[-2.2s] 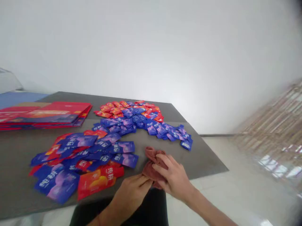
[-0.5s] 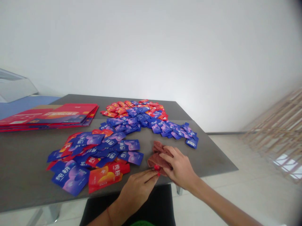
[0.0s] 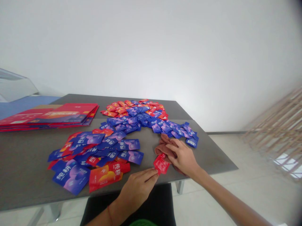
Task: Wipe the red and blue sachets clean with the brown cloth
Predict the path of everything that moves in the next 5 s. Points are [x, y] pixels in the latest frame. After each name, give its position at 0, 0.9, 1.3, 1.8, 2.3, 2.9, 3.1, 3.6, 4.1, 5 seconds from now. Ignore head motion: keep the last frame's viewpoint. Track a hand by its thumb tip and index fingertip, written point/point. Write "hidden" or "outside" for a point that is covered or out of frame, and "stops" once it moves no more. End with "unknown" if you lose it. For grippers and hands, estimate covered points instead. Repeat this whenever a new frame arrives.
brown cloth: [168, 151] [187, 149] [187, 148] [186, 148] [186, 148] [160, 160] [160, 159] [170, 150] [161, 158] [173, 153]
red sachet: [162, 163] [165, 159] [167, 157] [165, 158] [166, 161] [165, 162] [165, 162] [164, 164] [160, 169] [165, 162]
left hand: [154, 180]/[160, 177] [164, 167]/[162, 163] [162, 165]/[163, 150] [164, 169]/[167, 167] [160, 183]/[162, 180] stops
right hand: [169, 153]/[165, 148] [188, 144]/[187, 140] [188, 144]/[186, 140] [187, 144]/[186, 140] [187, 144]/[186, 140] [165, 170]/[159, 160] [163, 170]/[159, 160] [172, 154]/[168, 150] [167, 165]/[161, 159] [172, 153]/[169, 149]

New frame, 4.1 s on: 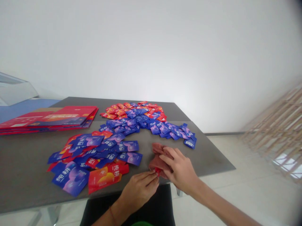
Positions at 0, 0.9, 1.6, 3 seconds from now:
brown cloth: [160, 159] [172, 154] [187, 154] [188, 155]
red sachet: [159, 170] [163, 163] [164, 161] [92, 138]
left hand: [157, 183]/[160, 181] [156, 183]/[161, 181] [163, 176]/[165, 167] [88, 145]/[88, 130]
right hand: [165, 166]/[160, 160] [171, 154]/[168, 150] [191, 144]/[191, 141] [192, 147]/[193, 144]

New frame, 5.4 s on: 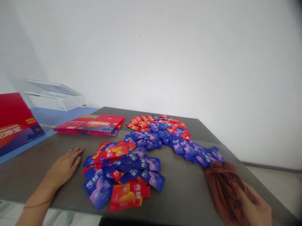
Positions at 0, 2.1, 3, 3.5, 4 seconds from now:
brown cloth: [226, 191] [220, 189] [222, 191] stops
right hand: [233, 183]/[234, 180] [227, 180]/[224, 175] [230, 180]/[227, 174] stops

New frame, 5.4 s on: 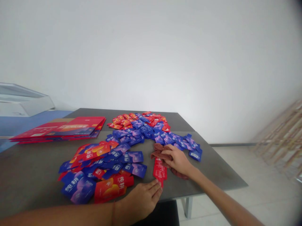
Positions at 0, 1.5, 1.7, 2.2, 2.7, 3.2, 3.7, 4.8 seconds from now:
brown cloth: [166, 157] [161, 158] [162, 156] [177, 156] [187, 160] [186, 160] [187, 160] [174, 155]
red sachet: [160, 170] [160, 172] [160, 171] [161, 168] [161, 166] [164, 161] [160, 172] [161, 168]
left hand: [157, 200]/[163, 190] [156, 199]/[163, 190] [156, 199]/[163, 191] [157, 197]/[163, 192] [166, 188]/[162, 188] [172, 188]/[165, 188] [165, 198]/[161, 198] [158, 204]/[169, 195]
right hand: [166, 160]/[160, 156] [165, 166]/[158, 160] [166, 162]/[159, 157] [177, 150]/[175, 146] [190, 155]/[189, 151] [190, 154]/[188, 151] [189, 154]/[188, 151] [177, 161]/[172, 154]

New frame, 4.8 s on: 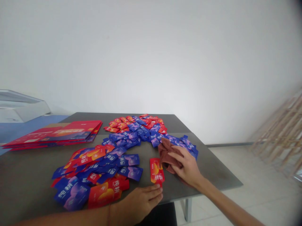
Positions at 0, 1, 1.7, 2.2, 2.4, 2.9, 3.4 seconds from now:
brown cloth: [170, 157] [159, 156] [155, 165] [156, 156] [156, 154] [175, 156] [186, 164]
red sachet: [157, 171] [157, 172] [157, 179] [157, 173] stops
left hand: [154, 208]/[165, 198] [155, 208]/[165, 199] [155, 208]/[165, 198] [154, 208]/[165, 198] [153, 209]/[165, 198] [154, 208]/[165, 198] [157, 172]/[162, 172]
right hand: [173, 163]/[168, 156] [162, 164]/[156, 158] [158, 183]/[155, 173] [158, 171]/[155, 164] [158, 167]/[155, 162] [174, 150]/[171, 146] [190, 159]/[188, 155]

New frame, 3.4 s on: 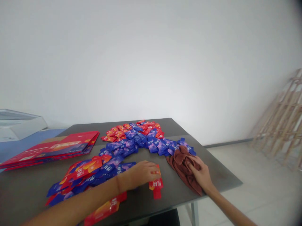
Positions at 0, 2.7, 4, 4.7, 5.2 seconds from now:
red sachet: [156, 179] [101, 170] hidden [102, 169] [102, 169]
left hand: [155, 179]/[161, 179] [93, 172]/[109, 161] [116, 184]/[127, 177] [167, 201]/[179, 189] [169, 203]/[181, 190]

